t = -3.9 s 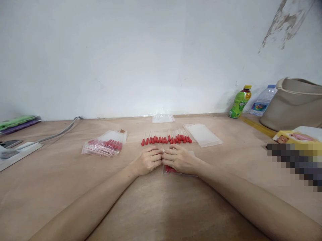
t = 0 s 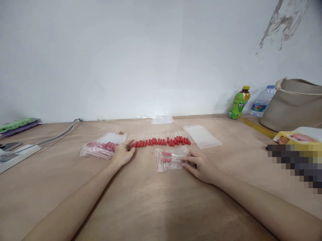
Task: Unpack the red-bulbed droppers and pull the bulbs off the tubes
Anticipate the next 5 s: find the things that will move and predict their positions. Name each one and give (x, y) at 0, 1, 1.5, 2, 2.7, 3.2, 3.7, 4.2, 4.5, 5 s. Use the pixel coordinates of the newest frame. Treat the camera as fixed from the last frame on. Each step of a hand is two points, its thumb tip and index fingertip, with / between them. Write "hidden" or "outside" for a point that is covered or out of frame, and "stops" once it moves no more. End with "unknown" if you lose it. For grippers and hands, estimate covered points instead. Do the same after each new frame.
clear zip bag: (172, 159) (173, 162) (175, 164) (173, 161) (174, 160) (174, 160) (178, 168) (182, 174) (183, 166) (207, 140)
bunch of red-bulbed droppers: (172, 157) (172, 157) (174, 164) (167, 159) (133, 139) (134, 141) stops
left hand: (134, 148)/(134, 140) (164, 164)/(168, 160) (166, 168)/(169, 161) (158, 161)/(159, 156) (131, 144)/(133, 140) (130, 149)/(133, 139) (171, 170)/(175, 151) (170, 185)/(176, 162) (166, 170)/(167, 150) (165, 170)/(167, 153)
right hand: (184, 165)/(180, 161) (185, 167)/(181, 165) (185, 167)/(180, 164) (185, 166)/(179, 160) (186, 165)/(180, 159) (186, 165)/(180, 160) (186, 176)/(176, 161) (184, 160)/(185, 156) (191, 152)/(196, 155) (209, 141)/(214, 137)

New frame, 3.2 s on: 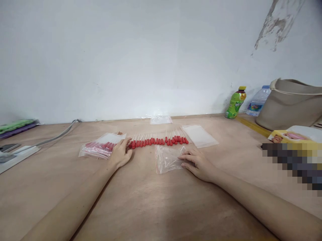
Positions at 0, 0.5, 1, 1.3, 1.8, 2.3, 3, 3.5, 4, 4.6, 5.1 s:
clear zip bag: (172, 159) (175, 166) (179, 172) (180, 164) (204, 139) stops
clear zip bag: (100, 148) (100, 148) (100, 148) (100, 148) (100, 148) (100, 148) (105, 148) (159, 171) (175, 164) (182, 170) (183, 175)
left hand: (129, 149)/(132, 139) (169, 168)/(173, 151) (168, 183)/(174, 161) (164, 169)/(165, 149) (163, 169)/(165, 153) (123, 159)/(125, 151) (92, 142)/(97, 140) (150, 156)/(150, 160) (166, 154)/(163, 157) (170, 163)/(170, 160) (170, 163)/(171, 166)
right hand: (184, 164)/(178, 159) (184, 175)/(174, 160) (182, 159)/(183, 155) (189, 152)/(193, 154) (206, 141)/(212, 136) (188, 161)/(186, 156) (189, 162)/(186, 157) (189, 159)/(186, 157) (178, 157)/(175, 154) (170, 158)/(163, 157) (169, 161)/(167, 166)

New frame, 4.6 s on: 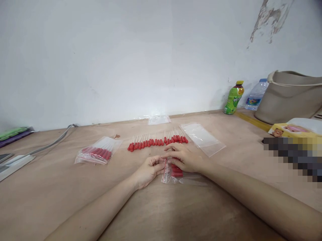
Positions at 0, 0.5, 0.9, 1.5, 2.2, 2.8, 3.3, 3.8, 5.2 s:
clear zip bag: (182, 173) (184, 178) (183, 177) (173, 167) stops
bunch of red-bulbed droppers: hidden hidden hidden hidden hidden (169, 165) (164, 161) (126, 129) (132, 144)
left hand: (170, 166)/(170, 162) (170, 166)/(171, 168) (165, 163)/(163, 171) (152, 161)/(153, 161) (165, 171)/(167, 161) (163, 173)/(167, 169) (159, 164)/(161, 157) (124, 134)/(124, 129) (152, 155)/(153, 156)
right hand: (169, 160)/(162, 159) (169, 164)/(167, 168) (169, 164)/(168, 166) (174, 165)/(176, 158) (180, 167)/(177, 159) stops

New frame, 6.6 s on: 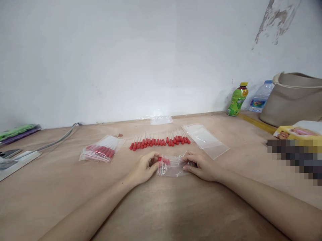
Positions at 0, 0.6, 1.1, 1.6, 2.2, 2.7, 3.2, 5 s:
clear zip bag: (173, 165) (174, 164) (174, 164) (174, 164) (176, 170) (182, 177) (210, 143) (223, 150)
clear zip bag: (102, 150) (102, 150) (102, 150) (102, 150) (102, 150) (102, 150) (102, 150) (102, 138)
bunch of red-bulbed droppers: (169, 161) (131, 133) (134, 141) (132, 142) (131, 143) (131, 143) (131, 143) hidden
left hand: (161, 161)/(162, 158) (128, 136)/(127, 133) (137, 141)/(137, 140) (135, 143)/(136, 140) (170, 177)/(176, 160) (169, 186)/(175, 162) (164, 169)/(165, 149) (108, 139)/(97, 143)
right hand: (184, 168)/(183, 166) (184, 168)/(182, 165) (184, 168)/(182, 165) (185, 168)/(181, 162) (184, 175)/(175, 160) (182, 163)/(185, 161) (217, 137)/(219, 135) (182, 151)/(180, 152)

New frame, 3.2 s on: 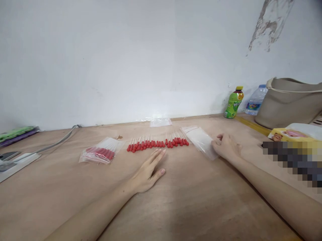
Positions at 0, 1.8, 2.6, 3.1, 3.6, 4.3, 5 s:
clear zip bag: (207, 145) (220, 151) stops
clear zip bag: (101, 151) (104, 139) (172, 169) (173, 165) (175, 167) stops
left hand: (164, 170)/(164, 151) (108, 141)/(98, 145) (155, 158)/(153, 159) (166, 167)/(157, 149) (166, 163)/(164, 153) (168, 168)/(165, 156) (160, 165)/(161, 165)
right hand: (214, 139)/(217, 137) (181, 153)/(179, 153) (179, 164)/(176, 160) (170, 163)/(162, 160) (167, 164)/(163, 163) (167, 165)/(161, 167) (170, 164)/(169, 166)

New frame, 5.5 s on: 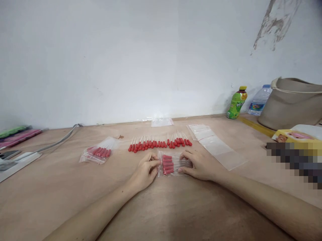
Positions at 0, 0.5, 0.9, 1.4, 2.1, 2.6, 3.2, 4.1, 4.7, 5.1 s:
bunch of red-bulbed droppers: hidden hidden hidden (172, 166) (167, 162) (123, 131) (133, 143) (131, 144) (129, 145) (128, 145)
left hand: (158, 167)/(165, 167) (167, 173)/(164, 167) (167, 173)/(167, 172) (164, 172)/(169, 166) (161, 163)/(161, 162) (116, 132)/(114, 132) (133, 147)/(134, 145) (135, 150)/(132, 144) (134, 148)/(131, 143) (156, 165)/(160, 163)

